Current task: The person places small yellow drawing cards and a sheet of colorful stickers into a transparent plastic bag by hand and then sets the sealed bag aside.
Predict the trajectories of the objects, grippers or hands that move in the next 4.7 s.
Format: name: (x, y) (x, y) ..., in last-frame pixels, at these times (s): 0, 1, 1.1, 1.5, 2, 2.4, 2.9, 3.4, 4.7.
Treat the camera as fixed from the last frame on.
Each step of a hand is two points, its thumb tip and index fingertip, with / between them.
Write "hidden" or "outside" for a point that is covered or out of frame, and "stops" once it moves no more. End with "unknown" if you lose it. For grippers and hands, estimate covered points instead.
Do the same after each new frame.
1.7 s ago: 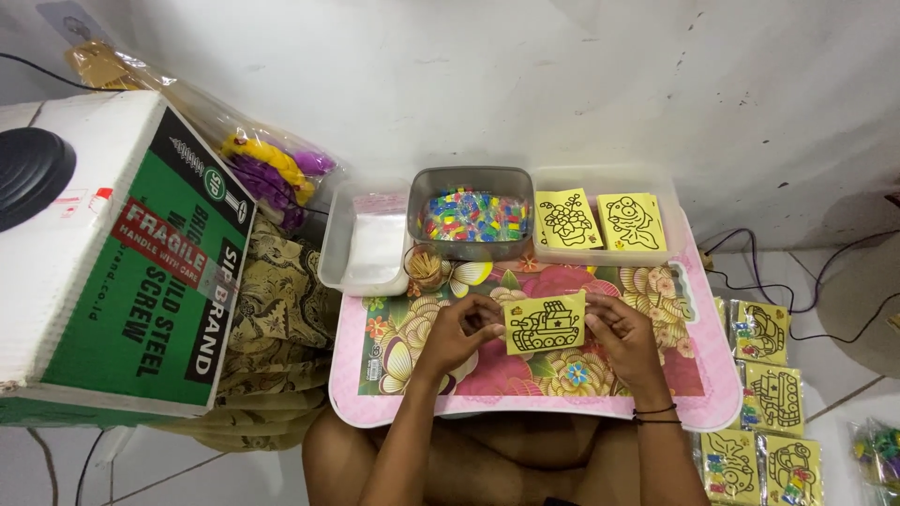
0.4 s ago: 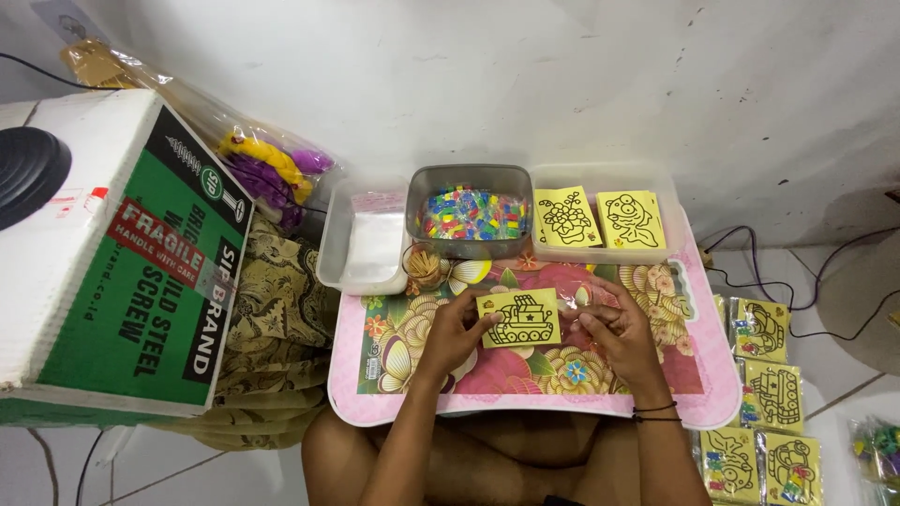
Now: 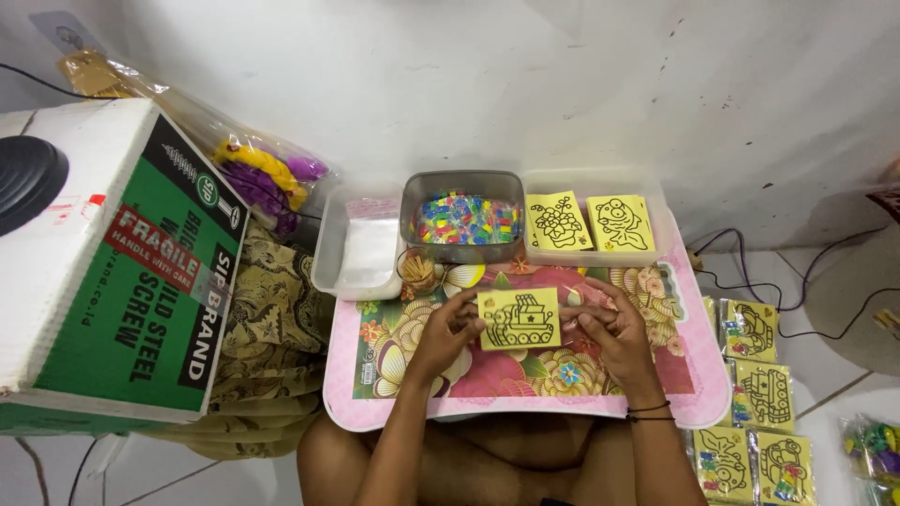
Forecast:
yellow tank drawing card in clear bag: (520, 319) (501, 312) (495, 303) stops
small colorful sticker strip: hidden hidden hidden hidden hidden hidden hidden (499, 218) (507, 297)
left hand: (483, 322)/(480, 292) (480, 311)/(480, 300) (473, 304)/(471, 286) (469, 302)/(468, 287) (469, 299)/(470, 289) (468, 298)/(468, 291) (471, 298)/(470, 293) (470, 300)/(471, 293) (472, 305)/(472, 286)
right hand: (582, 315)/(589, 276) (592, 312)/(601, 282) (600, 309)/(607, 280) (593, 309)/(595, 282) (569, 235)/(570, 209) (502, 215)/(492, 215) (507, 233)/(499, 209) (499, 225)/(506, 218) (527, 294)/(549, 273)

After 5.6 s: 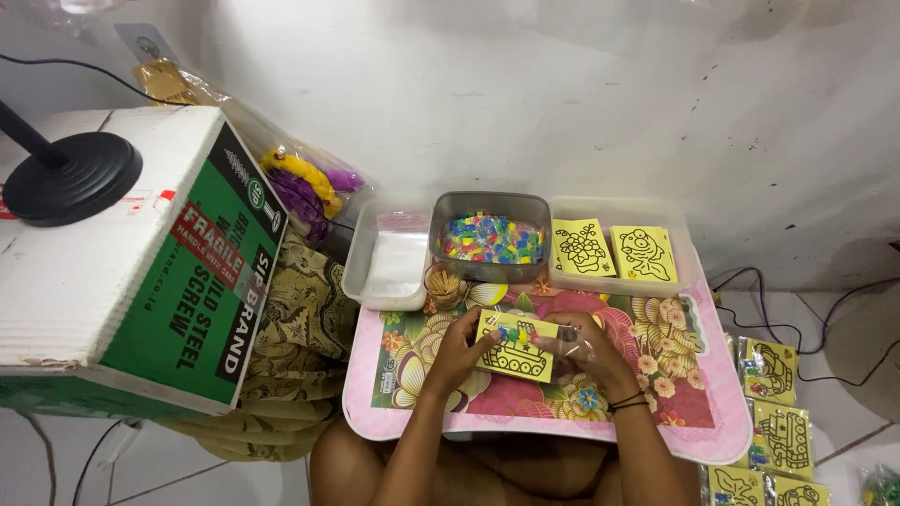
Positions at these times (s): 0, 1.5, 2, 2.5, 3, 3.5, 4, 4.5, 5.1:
yellow tank drawing card in clear bag: (517, 346) (527, 353) (521, 353) (526, 358) (524, 358) (511, 327) (505, 345) stops
small colorful sticker strip: (515, 336) (510, 325) (508, 323) (512, 329) (510, 330) (488, 305) hidden hidden (473, 313)
left hand: (497, 336)/(501, 323) (499, 333)/(503, 341) (497, 327)/(505, 333) (499, 334)/(507, 335) (500, 335)/(509, 338) (481, 313)/(489, 314) (479, 318)/(484, 321) (481, 317)/(481, 329) (479, 315)/(479, 327)
right hand: (535, 353)/(536, 339) (537, 335)/(538, 331) (536, 347)/(538, 336) (541, 327)/(543, 322) (536, 336)/(542, 334) (624, 292)/(608, 283) (463, 301)/(437, 278) (459, 287)/(465, 285) (455, 280)/(446, 287)

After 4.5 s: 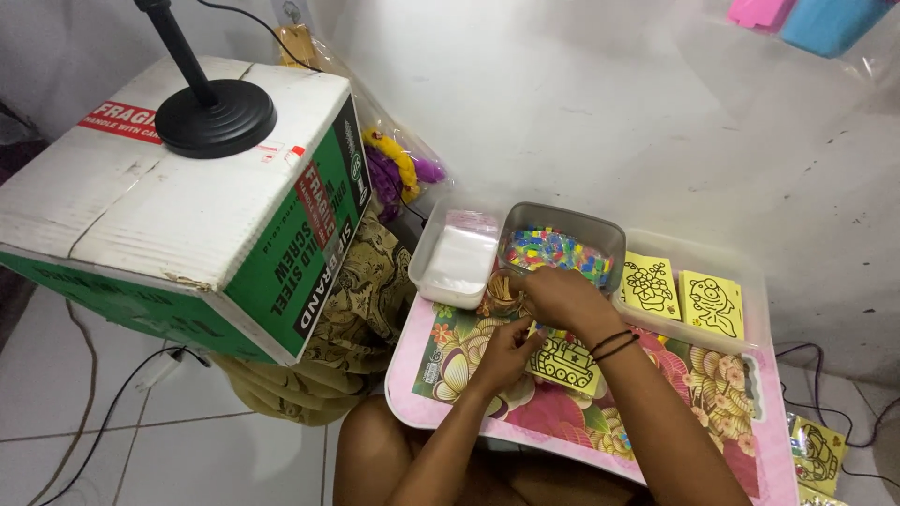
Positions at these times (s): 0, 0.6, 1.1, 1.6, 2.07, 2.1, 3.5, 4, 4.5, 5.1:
yellow tank drawing card in clear bag: (564, 363) (563, 360) (561, 357) (560, 348) (561, 349) (561, 349) (565, 350) (566, 350) (561, 342) (564, 340)
thin wooden stick: hidden hidden (534, 302) (682, 350) (638, 363) (632, 363) hidden hidden hidden hidden
left hand: (546, 333)/(543, 345) (544, 331)/(541, 343) (546, 330)/(554, 331) (534, 327)/(539, 324) (534, 326)/(540, 329) stops
right hand: (528, 299)/(532, 299) (528, 291)/(516, 296) (562, 316)/(548, 316) (694, 360)/(699, 351) (663, 372)/(664, 362) (659, 370)/(660, 361) (587, 377)/(589, 373) (601, 360)/(585, 373) (627, 362)/(611, 338) (644, 351)/(584, 348)

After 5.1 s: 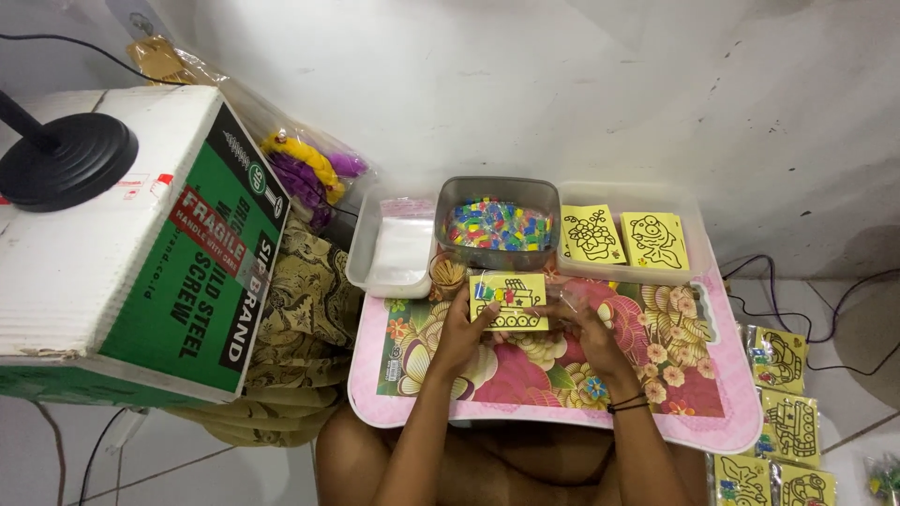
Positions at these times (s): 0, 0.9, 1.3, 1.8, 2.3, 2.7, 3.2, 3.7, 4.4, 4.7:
yellow tank drawing card in clear bag: (509, 302) (511, 304) (544, 332) (530, 348) (531, 346) stops
small colorful sticker strip: (492, 294) (490, 298) (539, 347) (526, 364) (528, 363) (530, 357) (533, 355) (530, 353) stops
left hand: (497, 304)/(492, 294) (500, 310)/(491, 288) (493, 310)/(506, 300) (503, 318)/(491, 287) (502, 316)/(489, 284) (498, 315)/(491, 282) (510, 331)/(495, 280) (498, 317)/(493, 286) (501, 314)/(507, 310) (499, 309)/(498, 284)
right hand: (583, 296)/(531, 304) (599, 295)/(574, 274) (573, 304)/(610, 266) (562, 313)/(568, 282) (561, 311)/(560, 289) (561, 306)/(562, 285) (564, 302)/(566, 281) (566, 305)/(564, 287) (559, 307)/(558, 312) (559, 307)/(555, 314)

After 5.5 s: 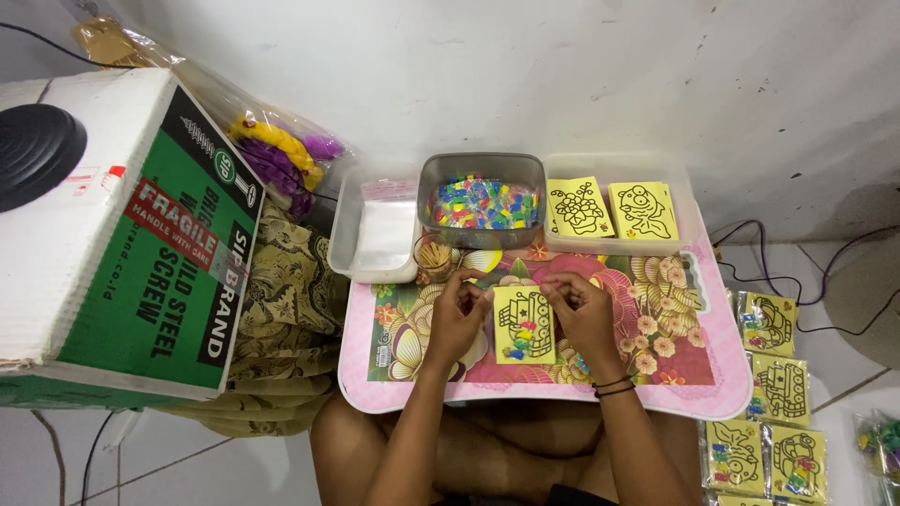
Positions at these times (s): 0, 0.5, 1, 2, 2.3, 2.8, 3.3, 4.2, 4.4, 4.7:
yellow tank drawing card in clear bag: (523, 325) (519, 312) (528, 311) (845, 384) outside (872, 431) (810, 436) (791, 425) stops
small colorful sticker strip: (520, 340) (517, 328) (524, 324) (740, 378) (847, 409) (785, 424) (740, 433) (764, 452) (771, 458) (784, 468)
left hand: (490, 294)/(485, 280) (490, 290)/(482, 285) (488, 291)/(494, 277) (502, 296)/(507, 287) (497, 294)/(500, 287) (498, 297)/(501, 291) (499, 296)/(500, 288) (500, 298)/(503, 290) (504, 304)/(511, 293) (508, 308)/(512, 300)
right hand: (546, 287)/(544, 281) (544, 291)/(546, 286) (546, 291)/(542, 276) (770, 365)/(756, 342) (879, 404)/(884, 384) (820, 412)/(814, 397) (766, 422)/(757, 413) (759, 392)/(788, 363) (800, 342)/(846, 306) (603, 311)/(607, 277)

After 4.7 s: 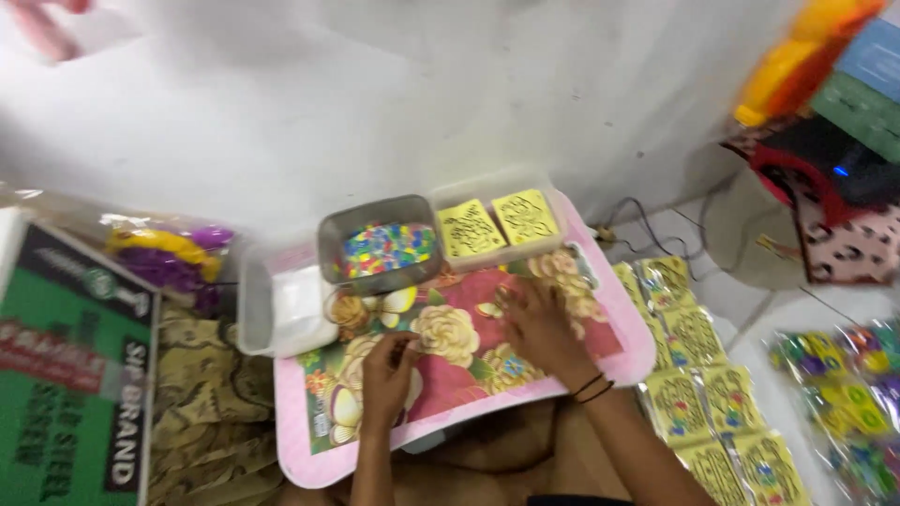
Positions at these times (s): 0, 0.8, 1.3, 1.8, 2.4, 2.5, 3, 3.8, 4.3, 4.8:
empty clear plastic bag: hidden hidden (288, 288) (274, 265) (424, 294) (443, 298) (459, 324) stops
left hand: (416, 347)/(419, 338) (298, 302)/(306, 293) (313, 316)/(309, 311) (300, 284)/(286, 279) (430, 322)/(412, 304) (445, 344)/(432, 332) (444, 340)/(435, 316) (445, 341)/(446, 338) (439, 336)/(437, 338) (441, 338)/(437, 341)
right hand: (505, 323)/(499, 292) (444, 337)/(440, 308) (449, 334)/(444, 307) (449, 331)/(446, 309) (467, 324)/(461, 288) (469, 321)/(463, 287) (473, 309)/(467, 309) (466, 313)/(473, 320) (476, 301)/(465, 308) (524, 248)/(499, 271)

